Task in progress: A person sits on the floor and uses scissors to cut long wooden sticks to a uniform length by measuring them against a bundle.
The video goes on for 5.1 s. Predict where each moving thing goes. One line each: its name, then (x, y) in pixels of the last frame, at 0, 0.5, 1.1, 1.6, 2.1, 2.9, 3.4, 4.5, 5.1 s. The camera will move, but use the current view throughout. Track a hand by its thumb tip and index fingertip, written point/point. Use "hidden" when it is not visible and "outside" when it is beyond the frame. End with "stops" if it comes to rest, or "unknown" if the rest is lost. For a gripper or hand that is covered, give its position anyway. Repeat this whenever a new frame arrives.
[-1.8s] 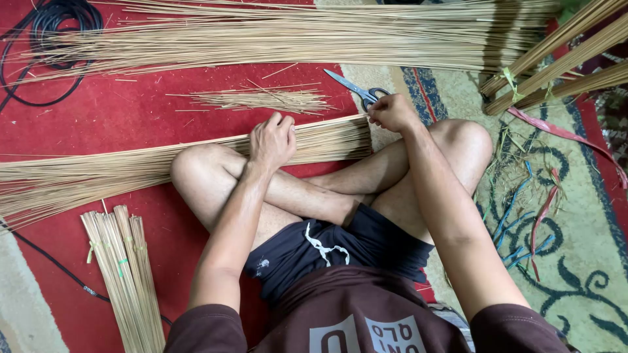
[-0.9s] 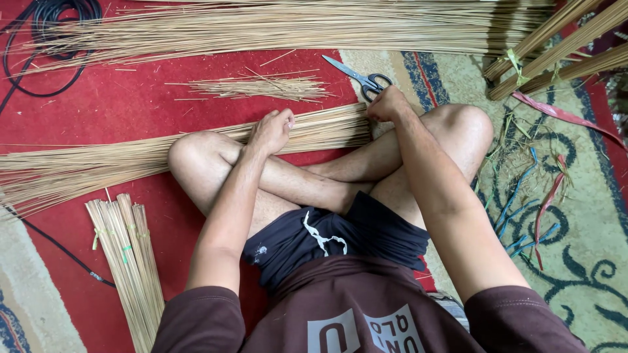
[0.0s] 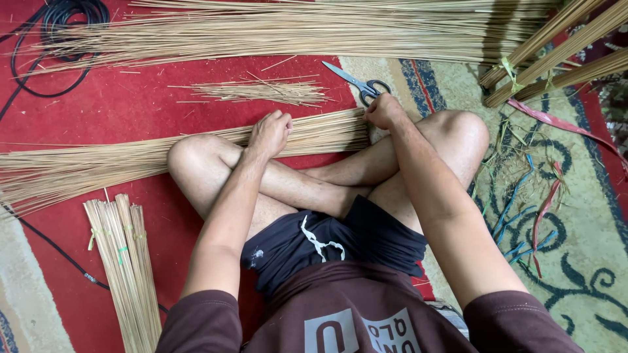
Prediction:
left hand: (289, 131)/(287, 129) (290, 132)/(288, 127) (285, 118)/(284, 116) (277, 97)/(281, 99) (278, 86)/(277, 91) (275, 82)/(279, 87) (302, 113)/(303, 114) (289, 75)/(287, 56) (294, 96)/(291, 93)
right hand: (366, 118)/(366, 116) (371, 113)/(370, 113) (332, 99)/(335, 98) (276, 81)/(282, 58) (282, 82)/(280, 78) (353, 77)/(350, 78) (344, 72)/(342, 69) (310, 53)/(311, 55) (323, 93)/(327, 90)

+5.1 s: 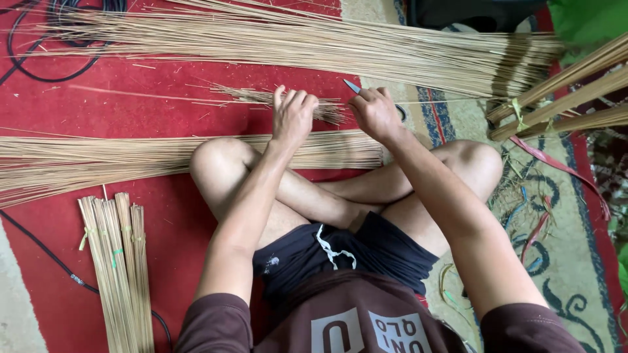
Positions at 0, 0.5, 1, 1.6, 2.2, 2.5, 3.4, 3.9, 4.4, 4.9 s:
long thin wooden sticks: (285, 103) (278, 126) (236, 126) (211, 117) (205, 123) (204, 121) (197, 125) (208, 128) (220, 136) (237, 152)
left hand: (316, 105)/(313, 102) (346, 123)/(344, 120) (314, 125)/(314, 123) (317, 125)/(314, 120) (316, 128)/(315, 127) (314, 128)/(313, 128) (314, 131)/(312, 130) (312, 128)/(312, 127) (323, 125)/(321, 124) (333, 142)/(338, 144)
right hand: (348, 106)/(353, 104) (358, 126)/(363, 124) (372, 130)/(377, 129) (391, 130)/(393, 130) (381, 132)/(380, 130) (377, 136)/(375, 130) (377, 138)/(377, 134) (381, 136)/(380, 127) (424, 116)/(427, 105) (430, 117)/(439, 105)

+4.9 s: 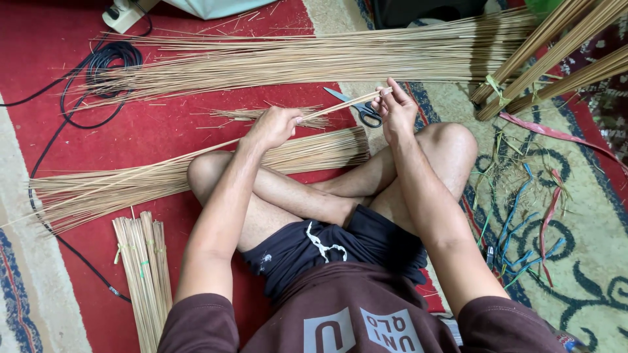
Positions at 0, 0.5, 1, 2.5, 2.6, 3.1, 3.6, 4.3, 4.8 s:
long thin wooden sticks: (216, 147) (211, 150) (227, 145) (323, 122) (339, 127) (373, 131) (397, 146) (422, 164) (382, 161)
left hand: (296, 123)/(302, 125) (295, 126)/(296, 133) (310, 128)/(307, 130) (293, 126)/(294, 128) (308, 131)/(309, 133) (299, 133)/(301, 137) (294, 134)/(296, 137) (302, 138)/(295, 146) (260, 110)/(263, 103)
right hand: (386, 89)/(393, 78) (382, 89)/(399, 74) (333, 123)/(338, 124) (359, 122)/(363, 123) (342, 128)/(347, 131) (348, 133)/(354, 139) (348, 142)/(353, 150) (324, 146)/(331, 158) (322, 125)/(318, 131)

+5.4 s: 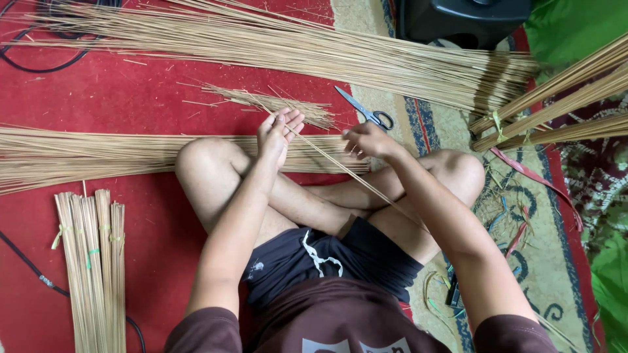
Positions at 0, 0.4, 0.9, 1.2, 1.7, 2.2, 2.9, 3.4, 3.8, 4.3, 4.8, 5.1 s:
black-handled scissors: (366, 113) (365, 117) (364, 94) (335, 96) (322, 97) (320, 100) (315, 100) (316, 105) (325, 103) (361, 103) (364, 109) (364, 109)
long thin wooden sticks: (402, 211) (384, 210) (382, 211) (376, 211) (372, 210) (373, 212) (372, 213) (376, 220) (374, 225) (371, 225) (371, 205) (393, 195)
left hand: (279, 115)/(286, 108) (290, 117)/(297, 111) (299, 118)/(304, 110) (304, 119)/(309, 112) (308, 122)/(313, 114) (307, 123)/(312, 115) (307, 124)/(313, 117) (304, 133)/(312, 127) (304, 133)/(310, 131) (284, 120)/(290, 118) (261, 102)/(266, 96) (292, 99)/(293, 71)
right hand: (347, 135)/(344, 141) (373, 135)/(383, 127) (364, 115)/(380, 105) (343, 109)/(363, 105) (338, 103)/(350, 104) (338, 105)/(350, 105) (333, 111)/(351, 104) (326, 121)/(355, 106) (333, 121)/(355, 110) (390, 115)/(390, 109) (330, 162)/(325, 171) (337, 140)/(335, 151)

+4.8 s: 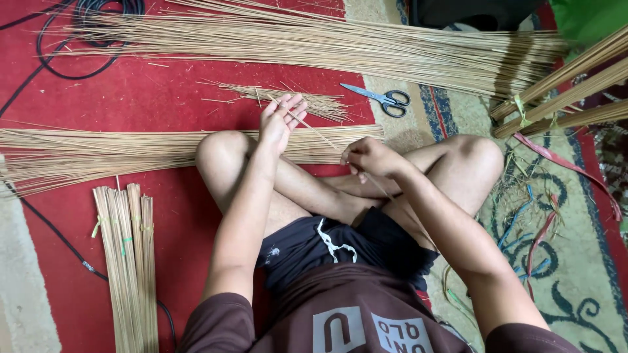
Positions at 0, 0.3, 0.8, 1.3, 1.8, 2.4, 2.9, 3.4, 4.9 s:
long thin wooden sticks: (391, 198) (412, 186) (392, 179) (370, 139) (372, 133) (308, 115) (260, 122) (219, 115) hidden
left hand: (282, 102)/(287, 96) (312, 96)/(312, 70) (299, 94)/(304, 100) (280, 102)/(283, 106) (309, 117)/(313, 116) (319, 121)/(322, 118) (331, 130)/(334, 125) (289, 118)/(290, 119) (292, 139)/(288, 135)
right hand: (349, 156)/(345, 165) (355, 134)/(354, 145) (339, 128)/(334, 138) (344, 134)/(346, 144) (349, 128)/(351, 131) (361, 128)/(360, 129) (361, 130)/(363, 131) (405, 127)/(403, 124) (390, 138)/(387, 133)

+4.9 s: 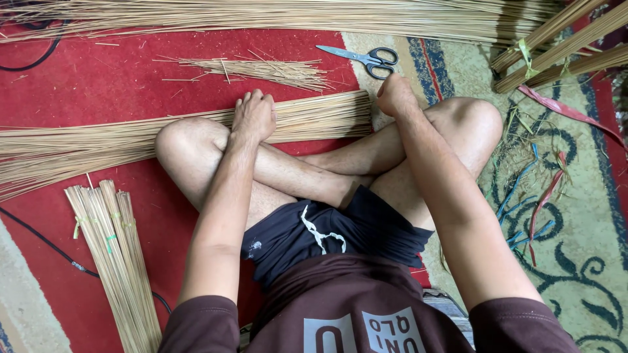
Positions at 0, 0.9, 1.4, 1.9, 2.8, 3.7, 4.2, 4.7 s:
long thin wooden stick: hidden hidden hidden hidden hidden (251, 91) (189, 69) (167, 85)
left hand: (272, 115)/(268, 111) (272, 112)/(268, 107) (271, 98)/(269, 96) (272, 56)/(267, 41) (288, 40)/(283, 18) (310, 84)/(309, 78) (271, 75)/(271, 70) (298, 82)/(299, 81)
right hand: (380, 103)/(377, 98) (378, 100)/(372, 95) (373, 87)/(369, 84) (323, 43)/(326, 40) (308, 21)/(309, 23) (326, 76)/(329, 76) (373, 70)/(374, 68) (369, 84)/(367, 82)

